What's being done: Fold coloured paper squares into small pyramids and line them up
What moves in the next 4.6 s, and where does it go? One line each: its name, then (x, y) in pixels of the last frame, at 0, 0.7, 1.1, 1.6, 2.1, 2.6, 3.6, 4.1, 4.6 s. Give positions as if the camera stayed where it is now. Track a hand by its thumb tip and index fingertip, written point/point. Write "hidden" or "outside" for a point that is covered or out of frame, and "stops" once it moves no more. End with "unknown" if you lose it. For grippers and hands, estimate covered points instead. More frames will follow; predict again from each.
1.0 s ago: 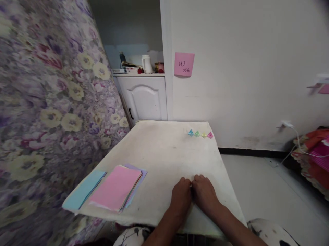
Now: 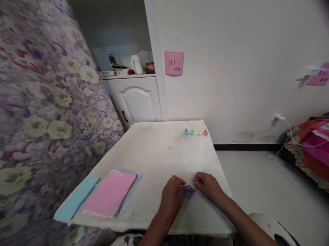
left hand: (182, 187)/(186, 186) (185, 187)/(188, 189) (187, 188)/(188, 191) (189, 191)/(191, 192) (191, 188)/(193, 191) (181, 181)/(184, 184) (178, 185)/(181, 188) (184, 187)/(186, 187) (182, 185)/(183, 188)
right hand: (197, 182)/(196, 183) (194, 185)/(191, 183) (193, 185)/(190, 183) (198, 177)/(196, 175) (198, 178)/(196, 177) (200, 182)/(196, 182) (186, 187)/(187, 191) (206, 179)/(202, 177) (204, 172)/(201, 173)

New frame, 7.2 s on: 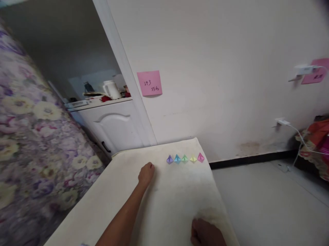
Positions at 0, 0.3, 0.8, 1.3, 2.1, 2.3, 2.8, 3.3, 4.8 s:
left hand: (154, 165)/(154, 169) (124, 229)/(123, 240) outside outside outside outside outside outside outside
right hand: (199, 239)/(194, 237) (198, 244)/(195, 245) outside outside outside outside outside outside outside

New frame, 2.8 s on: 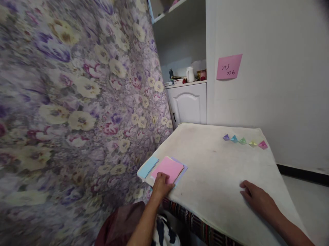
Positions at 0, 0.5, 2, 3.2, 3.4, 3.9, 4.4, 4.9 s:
pink paper square: (168, 169) (168, 169) (229, 195) (237, 174) (239, 174) (237, 178) (242, 185) (242, 182)
left hand: (172, 185)/(169, 178) (171, 185)/(169, 180) (227, 216)/(229, 214) (229, 175)/(213, 159) (235, 180)/(225, 167) (229, 177)/(227, 178) (231, 178)/(228, 181) (222, 172)/(221, 174)
right hand: (244, 191)/(242, 189) (243, 192)/(242, 189) (238, 197)/(237, 198) (254, 175)/(250, 176) (255, 174)/(251, 175) (251, 176)/(249, 178) (251, 180)/(252, 179) (253, 176)/(257, 181)

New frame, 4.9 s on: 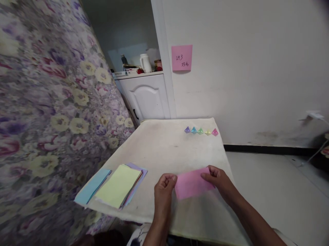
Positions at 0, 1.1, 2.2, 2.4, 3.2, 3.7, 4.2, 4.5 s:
pink paper square: (194, 182) (183, 174) (190, 173) (187, 174) (177, 180) (177, 182) (179, 179) (179, 180)
left hand: (176, 176)/(175, 178) (175, 178)/(174, 174) (184, 182)/(183, 177) (184, 181)/(186, 183) (183, 181)/(181, 179) (184, 184)/(183, 181) (183, 180)/(192, 188) (190, 184)/(191, 187)
right hand: (203, 174)/(206, 177) (195, 179)/(197, 182) (199, 174)/(198, 174) (196, 179)/(194, 177) (197, 177)/(196, 174) (195, 190)/(189, 189) (195, 179)/(197, 184) (194, 181)/(198, 185)

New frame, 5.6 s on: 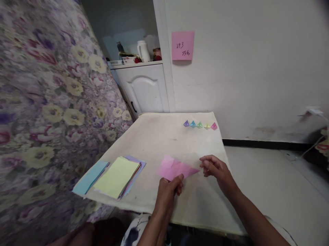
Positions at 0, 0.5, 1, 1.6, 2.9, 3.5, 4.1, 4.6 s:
pink paper square: (176, 169) (186, 171) (191, 171) (190, 173) (189, 181) (191, 185) (191, 183) (189, 176)
left hand: (182, 173)/(183, 188) (191, 180)/(189, 188) (188, 178)/(184, 186) (184, 178)/(184, 171) (186, 177)/(187, 179) (185, 175)/(187, 179) (195, 184)/(195, 191) (194, 179)/(193, 177)
right hand: (205, 162)/(202, 160) (194, 176)/(197, 180) (194, 176)/(195, 179) (192, 179)/(197, 184) (192, 180)/(195, 182) (192, 182)/(196, 184) (193, 180)/(194, 182) (195, 175)/(195, 175)

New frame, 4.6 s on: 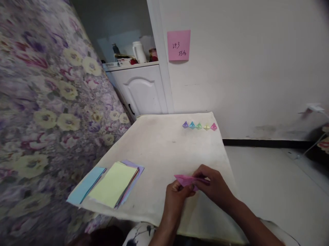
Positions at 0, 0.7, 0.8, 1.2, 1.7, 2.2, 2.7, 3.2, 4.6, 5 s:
pink paper square: (189, 182) (187, 178) (187, 178) (185, 178) (187, 179) (192, 178) (187, 195) (185, 191) (187, 187) (189, 185)
left hand: (194, 186)/(194, 182) (191, 183)/(191, 180) (191, 183)/(191, 178) (191, 181)/(191, 177) (190, 182)/(191, 174) (186, 183)/(193, 192) (187, 190)/(186, 197) (177, 192)/(181, 191) (181, 182)/(181, 191) (178, 180)/(183, 186)
right hand: (196, 181)/(195, 181) (198, 178)/(195, 178) (198, 178)/(196, 179) (197, 180)/(195, 180) (199, 178)/(190, 180) (195, 180)/(192, 185) (192, 189)/(189, 196) (198, 190)/(192, 197) (189, 189)/(187, 173) (190, 187)/(188, 174)

